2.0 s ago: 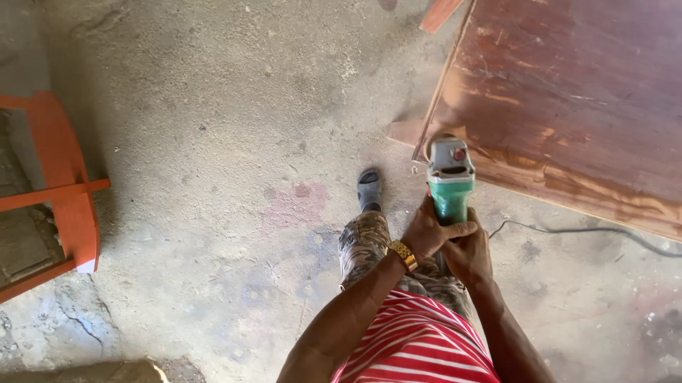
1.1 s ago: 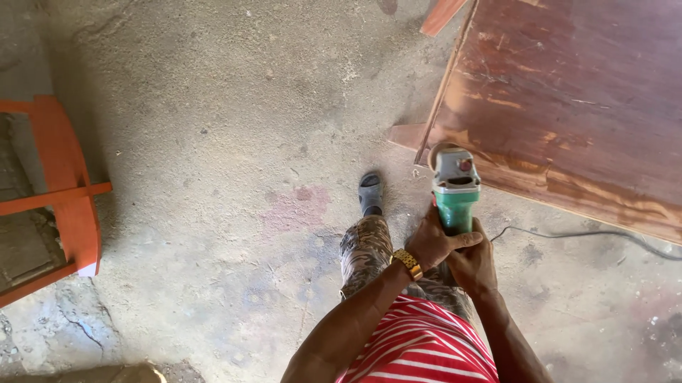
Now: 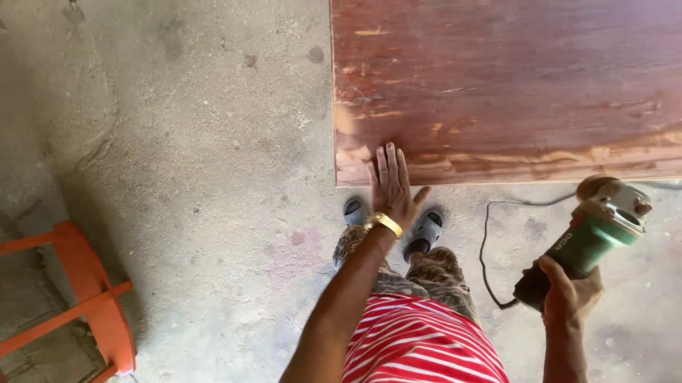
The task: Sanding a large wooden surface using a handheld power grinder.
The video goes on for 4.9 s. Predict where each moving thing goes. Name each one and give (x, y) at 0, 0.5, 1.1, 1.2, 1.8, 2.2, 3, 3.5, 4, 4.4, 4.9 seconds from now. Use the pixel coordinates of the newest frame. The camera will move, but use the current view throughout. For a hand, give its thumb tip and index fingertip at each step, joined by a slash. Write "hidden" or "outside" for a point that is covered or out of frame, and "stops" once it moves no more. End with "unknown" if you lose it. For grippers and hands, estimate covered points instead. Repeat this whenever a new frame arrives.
green angle grinder: (597, 234) (472, 197) (393, 186) (386, 187) (357, 183) (375, 180) (439, 188) (394, 189) (410, 196) (482, 206) (483, 202)
left hand: (428, 183)/(395, 147) (402, 199)/(382, 166) (413, 217)/(403, 190) (406, 216)/(396, 189) (377, 209)/(368, 185) (392, 208)/(385, 183) (455, 219)/(446, 190) (417, 211)/(407, 190) (436, 222)/(430, 205) (502, 239)/(491, 217) (502, 233)/(491, 203)
right hand: (546, 257)/(562, 247) (453, 238)/(465, 221) (389, 225)/(397, 208) (384, 225)/(392, 208) (355, 220)/(364, 200) (370, 218)/(380, 202) (426, 222)/(436, 209) (394, 214)/(406, 206) (402, 230)/(419, 215) (463, 239)/(476, 227) (464, 234)/(477, 222)

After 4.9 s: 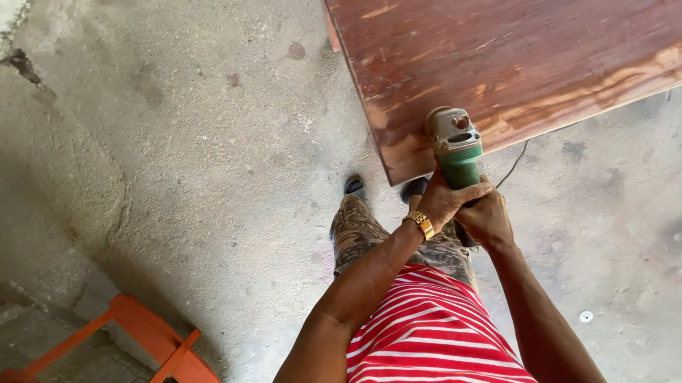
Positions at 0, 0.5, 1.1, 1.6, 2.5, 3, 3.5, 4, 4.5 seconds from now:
green angle grinder: (459, 162) (409, 167) (402, 171) (396, 170) (410, 166) (458, 150) (400, 160) (438, 160) (488, 156)
left hand: (486, 188)/(470, 159) (435, 190)/(426, 171) (430, 194)/(425, 181) (424, 192)/(413, 170) (436, 188)/(426, 168) (484, 179)/(467, 149) (426, 181)/(413, 160) (464, 182)/(454, 164) (515, 181)/(498, 157)
right hand: (448, 200)/(461, 184) (406, 204)/(418, 187) (399, 208)/(413, 187) (397, 208)/(408, 190) (405, 203)/(416, 189) (444, 188)/(454, 181) (398, 198)/(409, 186) (431, 199)/(444, 187) (475, 192)/(486, 178)

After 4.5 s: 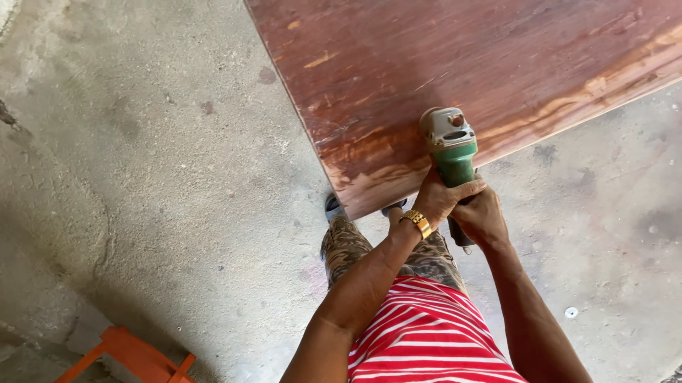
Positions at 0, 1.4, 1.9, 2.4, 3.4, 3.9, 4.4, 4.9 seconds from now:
green angle grinder: (454, 160) (389, 171) (394, 175) (451, 167) (426, 169) (469, 161) (525, 150) (508, 142)
left hand: (481, 184)/(465, 160) (415, 191)/(410, 178) (421, 194)/(414, 180) (480, 190)/(465, 170) (460, 191)/(451, 176) (503, 184)/(491, 168) (559, 176)/(535, 149) (541, 169)/(516, 142)
right hand: (444, 197)/(455, 182) (390, 209)/(401, 193) (395, 213)/(406, 195) (445, 206)/(455, 190) (432, 211)/(439, 191) (468, 203)/(477, 186) (515, 192)/(522, 182) (500, 186)/(508, 179)

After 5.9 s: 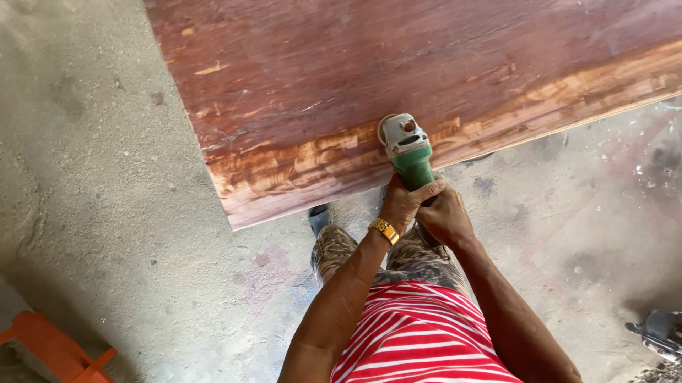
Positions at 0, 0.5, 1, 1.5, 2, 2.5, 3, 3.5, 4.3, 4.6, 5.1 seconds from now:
green angle grinder: (411, 163) (455, 159) (496, 156) (424, 155) (402, 156) (431, 152) (481, 145) (449, 151) (340, 159) (368, 151) (448, 137)
left hand: (440, 184)/(431, 168) (482, 182)/(471, 165) (522, 183)/(501, 152) (451, 178)/(441, 164) (431, 176)/(422, 164) (461, 174)/(451, 161) (510, 172)/(493, 147) (478, 176)/(464, 151) (367, 176)/(362, 163) (397, 171)/(392, 160) (477, 161)/(465, 145)
right hand: (411, 202)/(418, 194) (448, 197)/(460, 185) (483, 196)/(490, 192) (420, 195)/(429, 188) (403, 195)/(412, 186) (429, 194)/(437, 186) (472, 190)/(483, 185) (442, 191)/(453, 181) (346, 199)/(356, 184) (371, 196)/(380, 180) (441, 181)/(454, 174)

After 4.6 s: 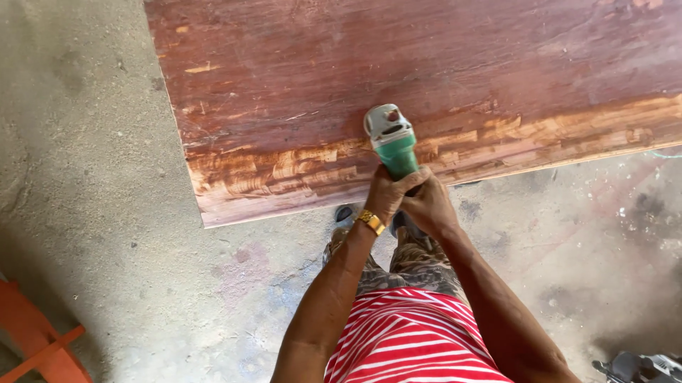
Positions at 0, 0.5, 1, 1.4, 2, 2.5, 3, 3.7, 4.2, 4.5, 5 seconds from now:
green angle grinder: (395, 152) (473, 149) (472, 141) (407, 145) (448, 146) (525, 139) (505, 149) (483, 156) (564, 148) (601, 147) (590, 143)
left hand: (423, 174)/(416, 164) (499, 175)/(488, 159) (496, 167)/(485, 149) (434, 168)/(426, 156) (473, 168)/(463, 150) (549, 166)/(536, 147) (532, 174)/(519, 157) (508, 179)/(497, 163) (595, 176)/(571, 158) (636, 177)/(604, 153) (623, 172)/(598, 154)
right hand: (393, 196)/(402, 182) (461, 190)/(472, 185) (459, 183)/(470, 176) (404, 187)/(411, 176) (440, 187)/(447, 181) (509, 179)/(520, 175) (492, 186)/(501, 184) (474, 194)/(479, 190) (546, 187)/(553, 189) (578, 187)/(585, 186) (570, 184)/(573, 183)

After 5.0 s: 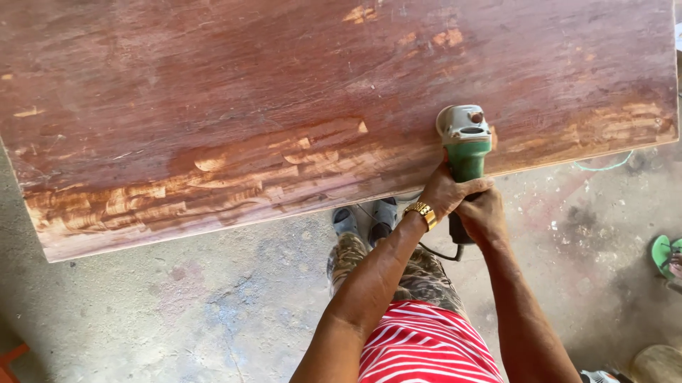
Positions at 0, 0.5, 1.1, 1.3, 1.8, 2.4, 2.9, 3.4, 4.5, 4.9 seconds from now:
green angle grinder: (467, 155) (388, 159) (329, 161) (367, 160) (374, 154) (372, 154) (336, 155) (464, 171) (351, 178) (321, 172)
left hand: (490, 182)/(476, 164) (411, 181)/(405, 172) (351, 180)/(349, 169) (389, 182)/(384, 169) (397, 176)/(392, 168) (394, 179)/(389, 169) (360, 178)/(355, 165) (314, 168)/(300, 136) (373, 205)/(365, 179) (343, 195)/(338, 176)
right hand: (452, 194)/(458, 192) (381, 198)/(392, 193) (328, 203)/(341, 190) (359, 201)/(372, 191) (367, 194)/(378, 187) (363, 195)/(373, 186) (335, 200)/(347, 184) (433, 209)/(450, 197) (339, 217)/(350, 198) (320, 211)/(329, 197)

